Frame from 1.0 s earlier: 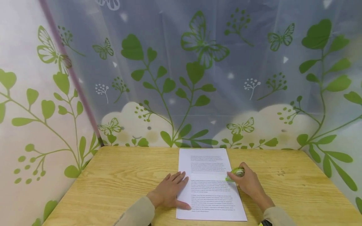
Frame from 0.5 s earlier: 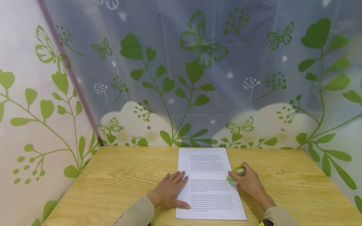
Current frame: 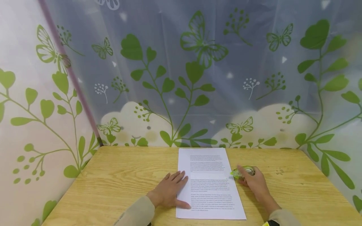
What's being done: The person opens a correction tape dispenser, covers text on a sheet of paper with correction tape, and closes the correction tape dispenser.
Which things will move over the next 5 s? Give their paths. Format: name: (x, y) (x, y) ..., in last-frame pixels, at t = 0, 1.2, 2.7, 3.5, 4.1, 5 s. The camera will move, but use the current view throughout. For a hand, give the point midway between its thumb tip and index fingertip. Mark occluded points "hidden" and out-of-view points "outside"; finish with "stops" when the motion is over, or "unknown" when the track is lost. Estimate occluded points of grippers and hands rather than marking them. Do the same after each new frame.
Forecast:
green correction tape dispenser: (243, 172) (203, 172) (200, 172) (204, 172) (206, 172) (210, 173)
right hand: (239, 164) (199, 165) (196, 168) (199, 169) (202, 169) (205, 169)

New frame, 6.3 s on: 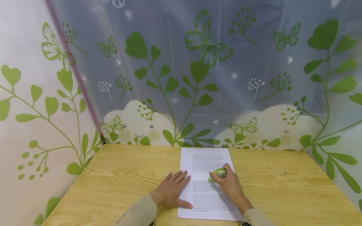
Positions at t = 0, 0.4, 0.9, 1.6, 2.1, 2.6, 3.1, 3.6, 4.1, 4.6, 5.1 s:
green correction tape dispenser: (219, 174) (220, 174) (222, 174) (225, 174) (227, 174) (229, 174) (230, 174) (232, 175) (236, 175) (237, 175) (239, 175)
right hand: (214, 170) (215, 170) (216, 171) (219, 171) (220, 171) (222, 171) (224, 171) (226, 171) (229, 171) (230, 171) (232, 171)

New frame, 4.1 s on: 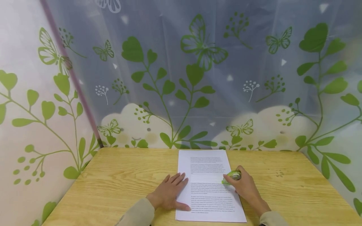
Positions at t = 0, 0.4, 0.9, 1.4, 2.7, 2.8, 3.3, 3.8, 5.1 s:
green correction tape dispenser: (233, 176) (235, 176) (236, 176) (238, 176) (244, 176) (244, 176) (243, 177) (245, 175) (203, 176)
right hand: (226, 172) (228, 172) (229, 173) (231, 172) (238, 169) (238, 169) (238, 169) (241, 167) (198, 170)

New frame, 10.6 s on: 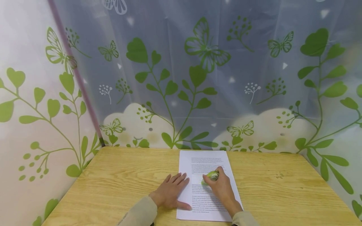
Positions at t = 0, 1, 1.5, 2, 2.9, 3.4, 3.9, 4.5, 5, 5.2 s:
green correction tape dispenser: (212, 176) (215, 177) (217, 177) (220, 177) (224, 177) (226, 177) (228, 177) (230, 177) (235, 178) (236, 178)
right hand: (207, 172) (210, 173) (213, 173) (215, 173) (219, 173) (220, 173) (222, 173) (225, 173) (229, 173) (229, 173)

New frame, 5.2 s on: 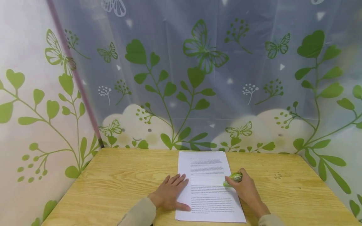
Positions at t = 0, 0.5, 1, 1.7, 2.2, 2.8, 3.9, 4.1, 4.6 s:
green correction tape dispenser: (235, 178) (237, 179) (238, 178) (239, 178) (243, 179) (243, 178) (204, 176) stops
right hand: (228, 174) (230, 174) (231, 174) (233, 175) (236, 172) (239, 168) (199, 171) stops

